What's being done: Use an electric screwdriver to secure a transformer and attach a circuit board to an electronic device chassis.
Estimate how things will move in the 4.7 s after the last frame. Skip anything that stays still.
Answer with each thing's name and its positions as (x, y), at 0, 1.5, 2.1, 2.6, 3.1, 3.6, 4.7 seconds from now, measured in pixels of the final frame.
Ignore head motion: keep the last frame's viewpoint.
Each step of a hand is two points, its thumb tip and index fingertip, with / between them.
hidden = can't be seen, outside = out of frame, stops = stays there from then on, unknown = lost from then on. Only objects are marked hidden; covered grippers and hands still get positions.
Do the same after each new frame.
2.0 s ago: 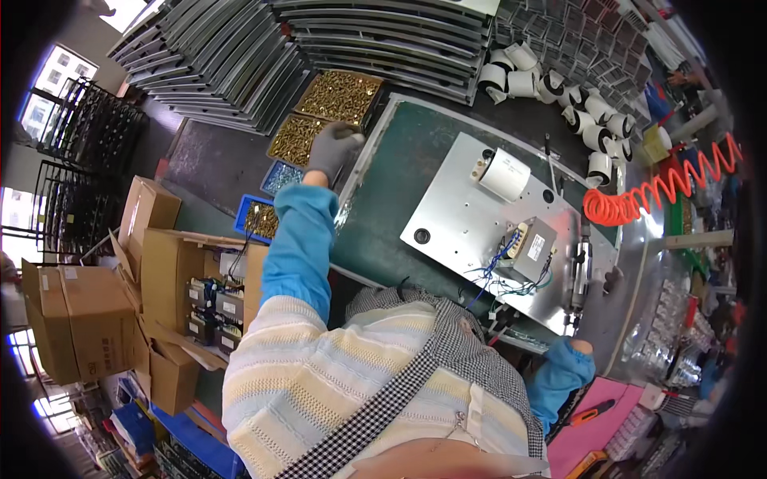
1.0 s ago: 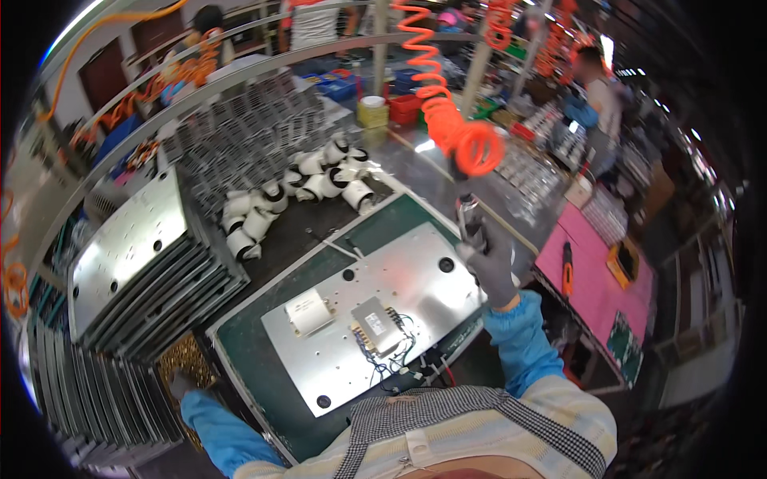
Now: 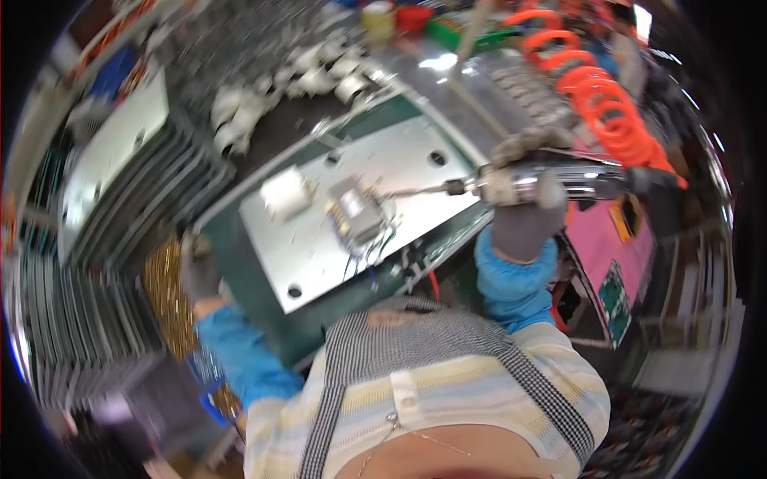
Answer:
silver pneumatic screwdriver: (554, 183) (478, 134) (400, 120) (333, 114) (467, 95) (503, 129) (322, 180)
left hand: (194, 232)/(197, 228) (325, 240)/(323, 229) (354, 211)/(336, 212) (349, 215)/(328, 211) (300, 234)/(306, 221) (314, 238)/(322, 230) (333, 210)/(327, 196)
right hand: (549, 184)/(549, 134) (465, 124)/(467, 93) (368, 141)/(371, 115) (333, 152)/(334, 119) (427, 106)/(422, 78) (467, 126)/(471, 94) (308, 222)/(297, 189)

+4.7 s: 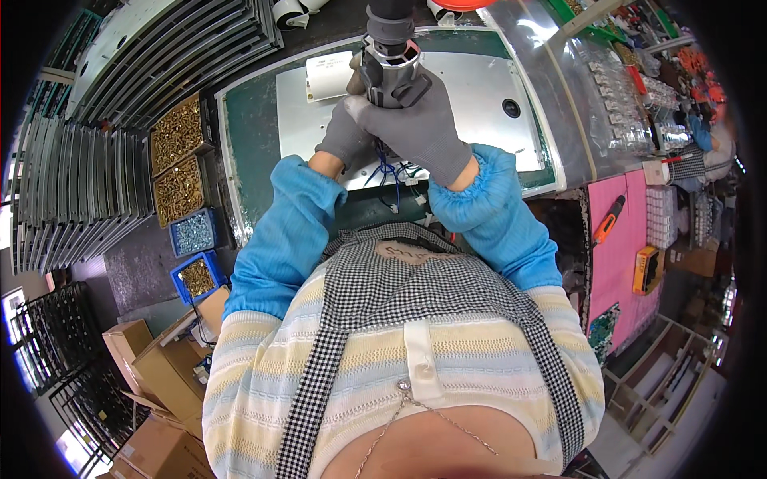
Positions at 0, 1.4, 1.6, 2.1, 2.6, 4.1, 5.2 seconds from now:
silver pneumatic screwdriver: (389, 66) (588, 113) (602, 123) (541, 91) (521, 49) outside (562, 27)
left hand: (382, 111)/(381, 95) (386, 114)/(405, 132) (391, 109)/(392, 117) (414, 142)/(382, 87) (427, 142)/(402, 94) (420, 151)/(385, 94) (335, 137)/(352, 125)
right hand: (353, 108)/(354, 67) (556, 88)/(574, 60) (565, 90)/(584, 68) (501, 83)/(517, 58) (485, 49)/(497, 33) (415, 31)/(420, 13) (507, 14)/outside

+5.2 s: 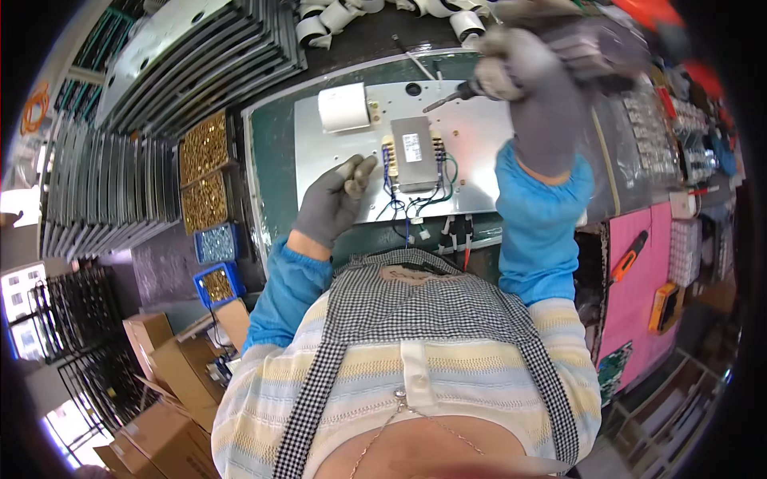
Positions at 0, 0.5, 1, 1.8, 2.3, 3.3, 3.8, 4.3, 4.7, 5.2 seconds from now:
silver pneumatic screwdriver: (563, 60) (503, 121) (492, 136) (485, 116) (384, 80) (387, 60) (386, 63) (385, 63) (388, 70) (484, 112)
left hand: (343, 172)/(362, 158) (359, 183)/(368, 163) (367, 192)/(377, 184) (380, 196)/(376, 176) (354, 185)/(362, 167) (352, 168)/(364, 161) (355, 167)/(367, 160) (351, 166)/(367, 161) (348, 163)/(365, 160) (359, 169)/(385, 178)
right hand: (498, 50)/(477, 34) (455, 112)/(478, 50) (441, 127)/(463, 64) (439, 100)/(463, 60) (347, 101)/(353, 61) (354, 91)/(360, 58) (352, 93)/(358, 59) (350, 94)/(355, 61) (351, 86)/(358, 46) (429, 104)/(452, 55)

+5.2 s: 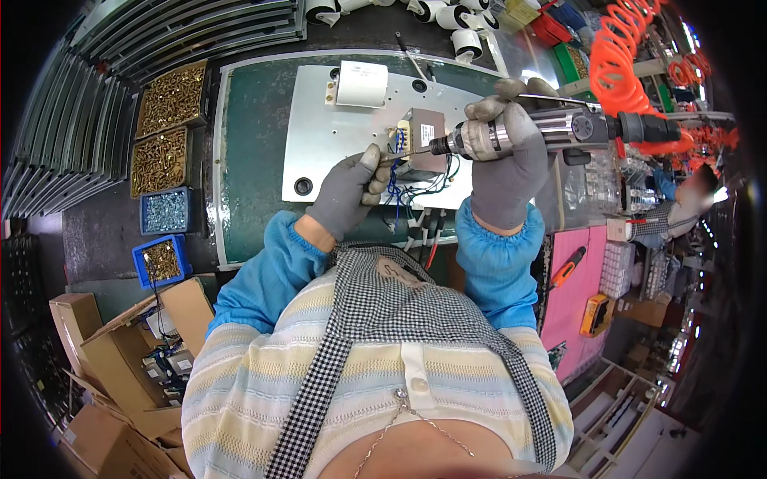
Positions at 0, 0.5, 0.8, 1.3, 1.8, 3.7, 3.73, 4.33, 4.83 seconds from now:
silver pneumatic screwdriver: (551, 131) (572, 183) (570, 206) (574, 216) (545, 179) (508, 115) (505, 117) (513, 145) (509, 110)
grey transformer with wires: (423, 139) (423, 139) (423, 139) (423, 139) (423, 139) (423, 139) (423, 139) (422, 157) (424, 149)
left hand: (373, 147)/(390, 162) (381, 158)/(395, 171) (385, 166)/(400, 175) (395, 177)/(412, 184) (442, 234)/(445, 209) (422, 148)/(411, 116) (428, 148)/(413, 108) (428, 186)/(424, 117) (426, 170)/(403, 104)
right hand: (515, 109)/(536, 80) (540, 162)/(565, 133) (538, 182)/(568, 153) (548, 188)/(575, 165) (500, 160)/(526, 143) (466, 131)/(471, 112) (465, 131)/(471, 111) (464, 154)/(482, 127) (469, 127)/(474, 104)

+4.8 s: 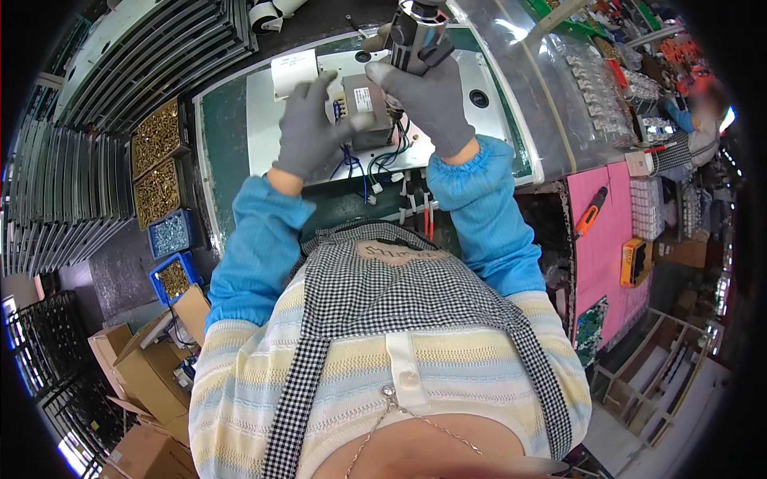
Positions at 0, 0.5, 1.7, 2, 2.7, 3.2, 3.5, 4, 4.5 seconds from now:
silver pneumatic screwdriver: (416, 36) (441, 51) (457, 78) (450, 69) (436, 66) (428, 65) (415, 58) (418, 57) (535, 74)
left hand: (374, 130)/(334, 75) (380, 150)/(334, 88) (379, 153)/(336, 88) (380, 153)/(334, 87) (379, 141)/(357, 68) (447, 58)/(421, 37) (462, 75)/(436, 41) (295, 122)/(302, 115) (344, 169)/(350, 161)
right hand: (376, 68)/(379, 46) (388, 77)/(400, 49) (400, 91)/(402, 78) (392, 92)/(398, 69) (459, 87)/(475, 61) (442, 104)/(455, 92) (391, 134)/(395, 57) (376, 90)/(371, 56) (493, 66)/(502, 27)

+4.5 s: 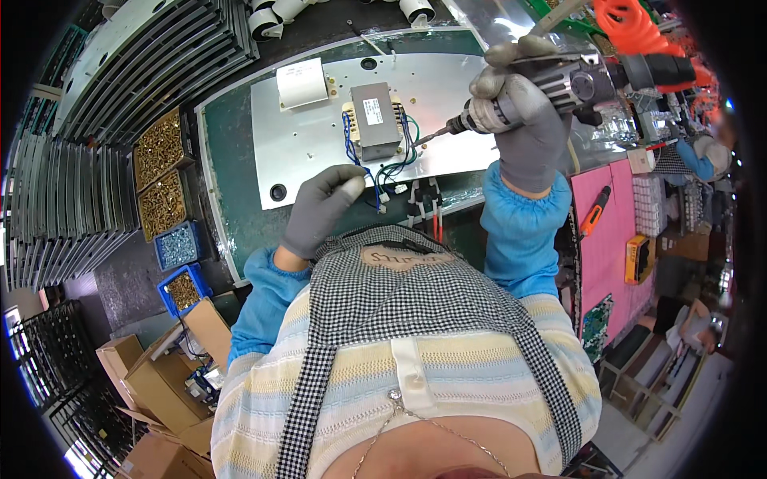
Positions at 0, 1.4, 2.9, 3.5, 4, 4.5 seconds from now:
silver pneumatic screwdriver: (549, 92) (468, 57) (512, 69) (504, 67) (509, 72) (504, 84)
left hand: (355, 182)/(361, 174) (410, 208)/(415, 194) (229, 221)/(226, 221) (215, 221)/(204, 223) (196, 222)/(193, 225) (192, 208)/(191, 208)
right hand: (508, 83)/(516, 43) (448, 49)/(440, 41) (487, 58)/(494, 35) (474, 65)/(477, 40) (485, 65)/(492, 42) (537, 103)/(505, 55)

